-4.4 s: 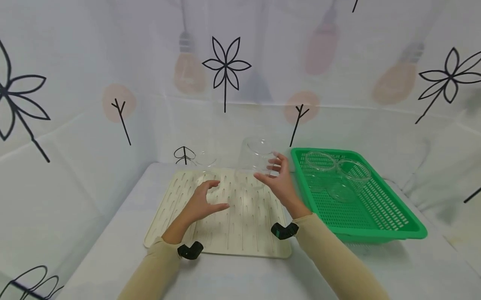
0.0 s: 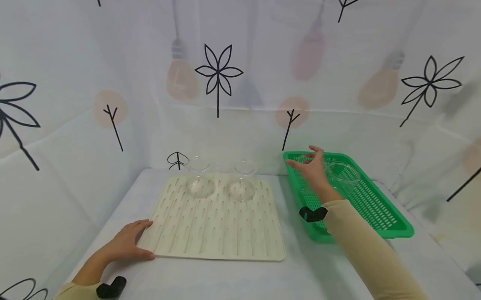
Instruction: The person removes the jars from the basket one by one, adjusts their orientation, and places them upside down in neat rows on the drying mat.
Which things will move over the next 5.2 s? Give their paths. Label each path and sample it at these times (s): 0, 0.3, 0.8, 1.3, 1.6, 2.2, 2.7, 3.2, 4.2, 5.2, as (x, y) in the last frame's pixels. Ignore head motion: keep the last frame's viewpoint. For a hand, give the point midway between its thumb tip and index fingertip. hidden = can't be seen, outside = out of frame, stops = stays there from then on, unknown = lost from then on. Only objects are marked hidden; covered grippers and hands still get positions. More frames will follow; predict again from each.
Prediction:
clear plastic jar: (342, 182) (342, 182) (342, 182) (342, 182) (342, 182) (337, 186) (335, 189) (339, 187) (344, 178) (333, 175)
right hand: (307, 151) (322, 152) (343, 160) (358, 165) (361, 169) (359, 181) (352, 188) (357, 180) (358, 168) (346, 163)

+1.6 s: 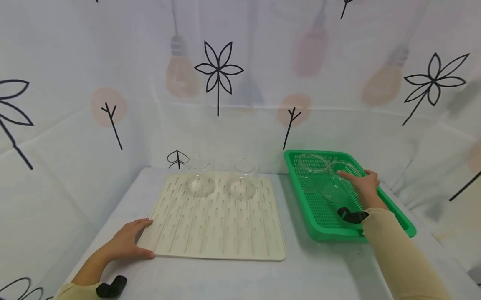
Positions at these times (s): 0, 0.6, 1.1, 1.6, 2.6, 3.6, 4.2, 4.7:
clear plastic jar: (340, 182) (338, 186) (336, 189) (341, 187) (346, 178) (335, 175) (325, 175) (318, 175)
right hand: (363, 169) (361, 181) (354, 188) (358, 180) (359, 168) (348, 163) (335, 163) (325, 164)

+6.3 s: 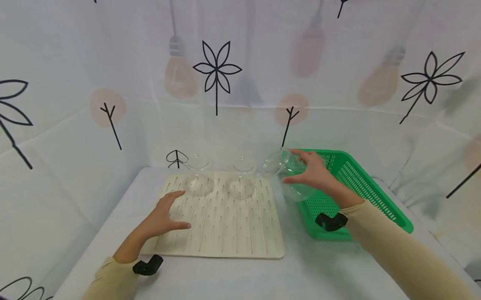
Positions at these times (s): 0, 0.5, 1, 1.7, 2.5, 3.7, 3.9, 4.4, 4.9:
clear plastic jar: (289, 174) (280, 176) (269, 178) (258, 184) (256, 187) (253, 187) (253, 186) (252, 183) (252, 182)
left hand: (194, 209) (212, 201) (229, 192) (247, 187) (250, 189) (239, 187) (238, 187) stops
right hand: (293, 165) (282, 168) (273, 172) (263, 181) (258, 189) (274, 180) (275, 185) (270, 196) (271, 193)

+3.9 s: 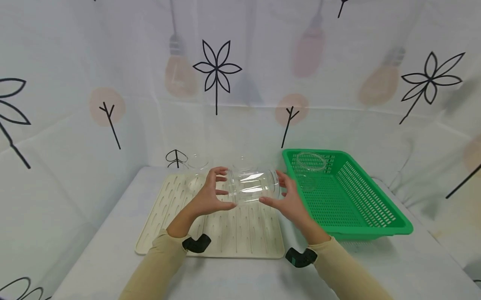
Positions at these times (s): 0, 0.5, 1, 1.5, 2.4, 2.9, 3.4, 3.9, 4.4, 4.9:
clear plastic jar: (253, 187) (253, 184) (252, 182) (251, 180) (247, 179) (246, 176) (243, 178) (232, 186) (212, 194) (192, 204)
left hand: (238, 187) (237, 185) (237, 185) (236, 189) (242, 195) (227, 194) (202, 206) (182, 222) (162, 237) (155, 242)
right hand: (275, 185) (270, 197) (271, 194) (271, 186) (267, 178) (264, 176) (259, 176) (245, 183) (228, 190) (208, 199)

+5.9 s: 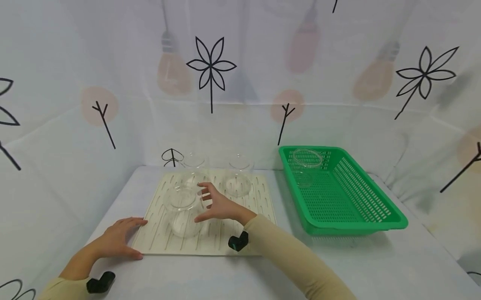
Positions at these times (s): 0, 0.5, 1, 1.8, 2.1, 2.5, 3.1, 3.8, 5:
right hand: (202, 201) (215, 192) (228, 185) (248, 175) (256, 171) (264, 165) (279, 158) (304, 157) (327, 160)

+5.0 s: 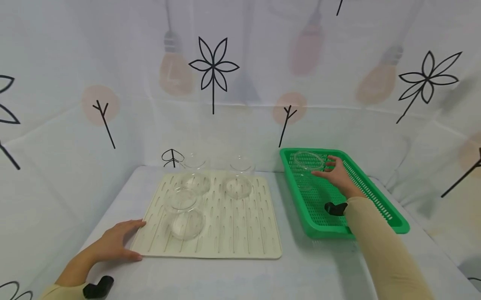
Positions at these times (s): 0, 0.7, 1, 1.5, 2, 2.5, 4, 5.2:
clear plastic jar: (307, 171) (307, 173) (309, 177) (308, 176) (310, 174) (312, 173) (309, 170) (285, 173)
right hand: (328, 163) (325, 173) (324, 175) (323, 170) (325, 168) (327, 164) (320, 160) (291, 164)

